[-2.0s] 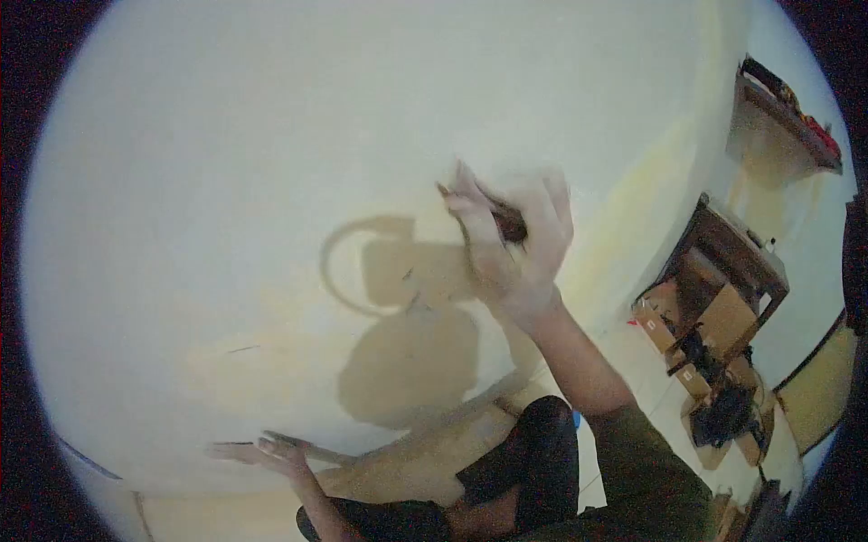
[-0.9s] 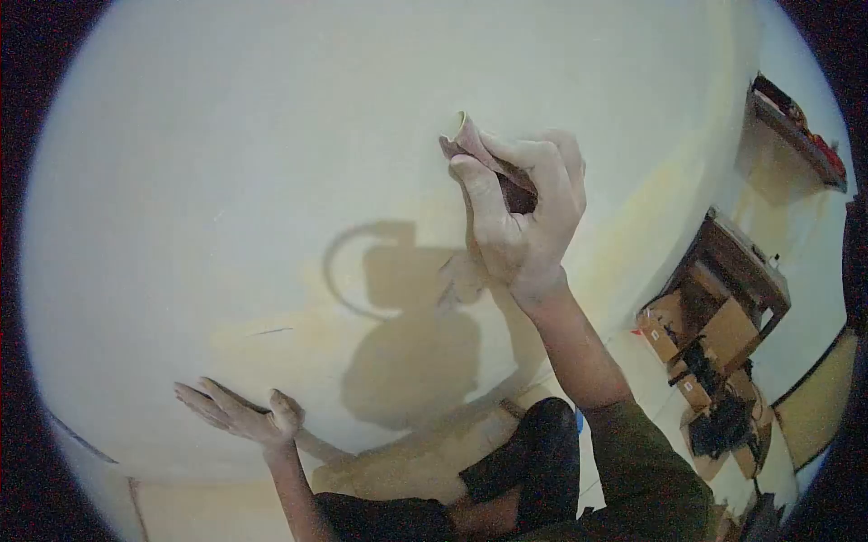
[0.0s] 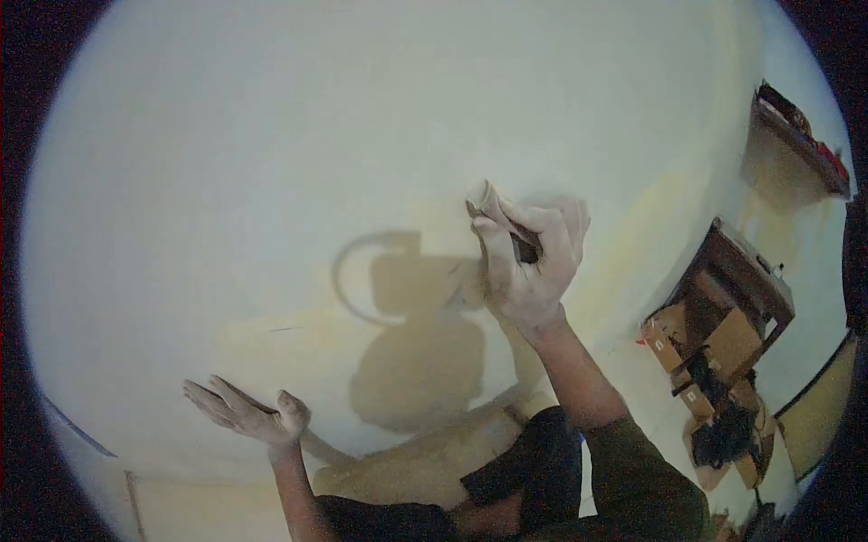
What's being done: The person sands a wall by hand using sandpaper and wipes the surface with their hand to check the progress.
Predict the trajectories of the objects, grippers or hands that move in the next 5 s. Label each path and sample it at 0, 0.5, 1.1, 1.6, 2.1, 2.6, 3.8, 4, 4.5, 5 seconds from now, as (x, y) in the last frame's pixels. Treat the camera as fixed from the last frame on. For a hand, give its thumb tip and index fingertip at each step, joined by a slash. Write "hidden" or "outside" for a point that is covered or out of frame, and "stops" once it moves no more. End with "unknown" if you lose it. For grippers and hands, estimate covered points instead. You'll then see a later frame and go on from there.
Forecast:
folded brown sandpaper: (506, 225) (474, 166) (474, 228) (435, 186) (431, 247) (413, 187) (430, 276) (442, 197) (471, 270) (475, 220)
right hand: (480, 208)/(499, 205) (441, 204)/(475, 173) (458, 209)/(478, 209) (415, 191)/(436, 181) (395, 239)/(410, 214) (389, 199)/(412, 190) (399, 254)/(421, 252) (410, 219)/(430, 205) (433, 256)/(446, 240) (469, 222)/(486, 213)

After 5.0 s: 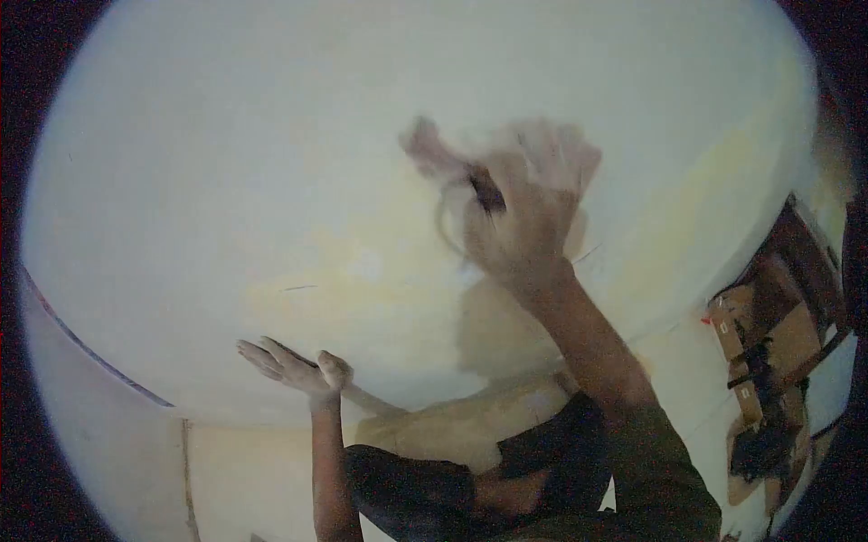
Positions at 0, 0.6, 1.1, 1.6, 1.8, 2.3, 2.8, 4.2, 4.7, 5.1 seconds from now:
folded brown sandpaper: (458, 165) (523, 152) (569, 144) (562, 183) (510, 122) (527, 164) (526, 138) (548, 163) (528, 126) (520, 168)
right hand: (456, 169)/(465, 157) (498, 153)/(523, 147) (537, 137)/(567, 130) (533, 167)/(553, 158) (486, 144)/(505, 123) (497, 157)/(512, 155) (502, 146)/(510, 139) (522, 147)/(538, 142) (506, 127)/(520, 123) (501, 148)/(513, 145)

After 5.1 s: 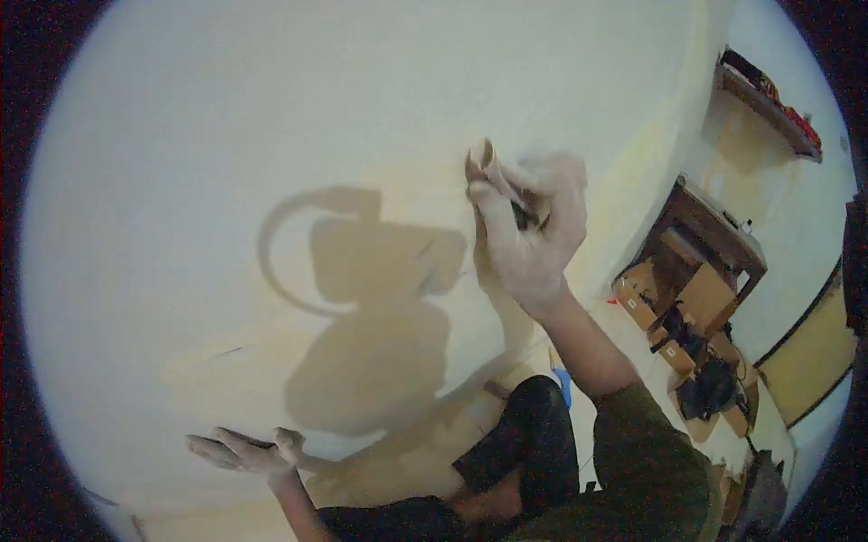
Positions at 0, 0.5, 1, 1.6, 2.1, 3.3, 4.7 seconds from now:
folded brown sandpaper: (505, 186) (476, 125) (498, 185) (474, 112) (547, 161) (445, 485) (415, 496)
right hand: (481, 165)/(500, 162) (452, 139)/(474, 132) (454, 167)/(472, 161) (439, 143)/(484, 145) (519, 155)/(537, 158) (440, 477)/(438, 476) (408, 492)/(408, 497)

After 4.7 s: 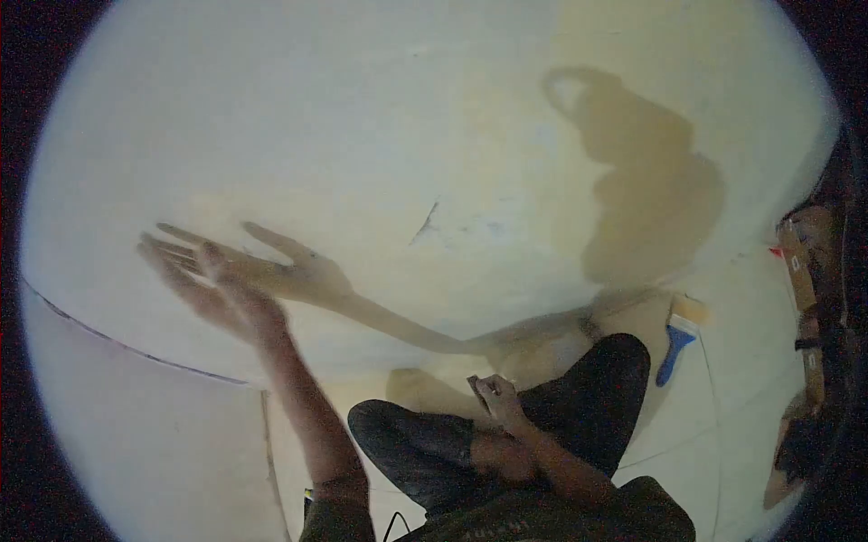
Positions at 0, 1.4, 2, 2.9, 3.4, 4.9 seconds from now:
folded brown sandpaper: (480, 393) (425, 400) (399, 398) (392, 410) (414, 410) (434, 402)
left hand: (208, 248)/(155, 242) (337, 390)/(319, 338) (466, 378)/(439, 301) (324, 329)/(252, 259) (153, 302)/(116, 296) unknown
right hand: (473, 387)/(475, 392) (422, 393)/(427, 395) (406, 397)/(410, 398) (389, 400)/(398, 402) (407, 402)/(416, 404) (424, 393)/(435, 394)

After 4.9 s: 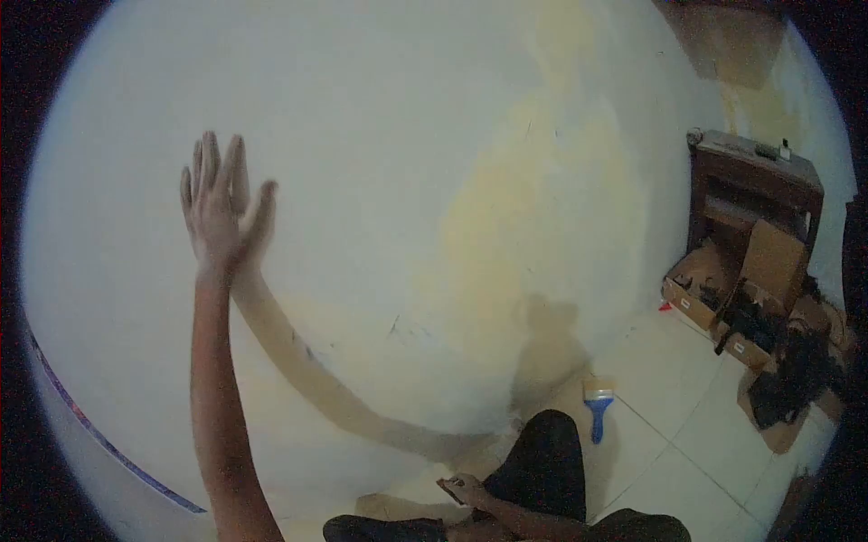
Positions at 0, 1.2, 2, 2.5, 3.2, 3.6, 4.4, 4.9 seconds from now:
folded brown sandpaper: (450, 491) (453, 488) (439, 372) (434, 396) (443, 417) (436, 416) (436, 418) (430, 405)
left hand: (265, 183)/(235, 137) (314, 345)/(274, 314) (378, 442)/(345, 418) (390, 458)/(360, 444) (412, 470)/(378, 460) (416, 471)/(387, 461) (418, 472)/(396, 461) (420, 473)/(397, 462)
right hand: (441, 483)/(449, 487) (444, 489)/(446, 486) (430, 381)/(437, 375) (430, 401)/(434, 396) (439, 416)/(442, 410) (429, 415)/(435, 411) (430, 413)/(437, 414) (427, 409)/(436, 405)

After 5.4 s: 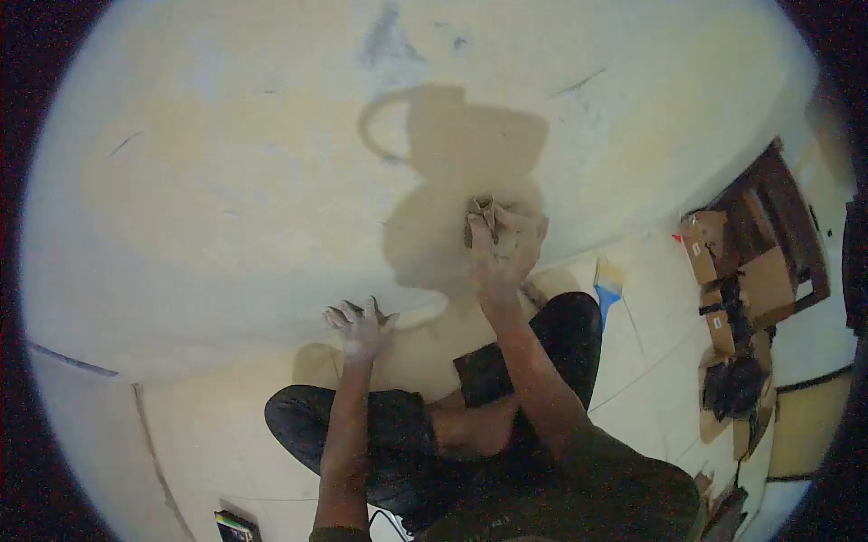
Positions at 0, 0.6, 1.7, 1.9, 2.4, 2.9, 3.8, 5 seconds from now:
folded brown sandpaper: (483, 220) (472, 268) (501, 201) (467, 264) (477, 263) (488, 240) (506, 203) (487, 216)
right hand: (475, 223)/(491, 220) (464, 261)/(474, 259) (483, 207)/(497, 203) (469, 251)/(487, 247) (471, 254)/(485, 254) (478, 244)/(492, 244) (492, 202)/(499, 214) (470, 223)/(487, 228)

